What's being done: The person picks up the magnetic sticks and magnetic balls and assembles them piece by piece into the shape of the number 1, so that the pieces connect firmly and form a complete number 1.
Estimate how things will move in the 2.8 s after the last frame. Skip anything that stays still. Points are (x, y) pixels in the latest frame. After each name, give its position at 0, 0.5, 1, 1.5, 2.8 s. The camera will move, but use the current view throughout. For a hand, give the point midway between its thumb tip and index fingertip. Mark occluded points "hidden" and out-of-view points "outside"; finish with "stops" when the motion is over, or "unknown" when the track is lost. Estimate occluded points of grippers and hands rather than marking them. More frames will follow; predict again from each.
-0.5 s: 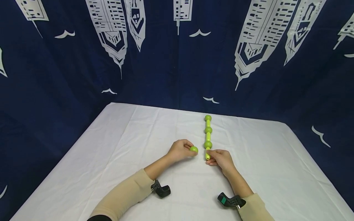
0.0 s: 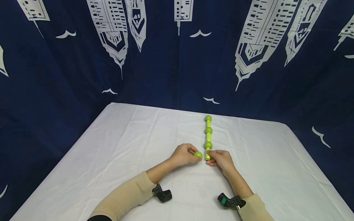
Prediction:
green magnetic ball: (198, 156) (203, 160) (205, 161) (206, 162) hidden
left hand: (204, 157) (208, 161) (210, 162) (211, 163) unknown

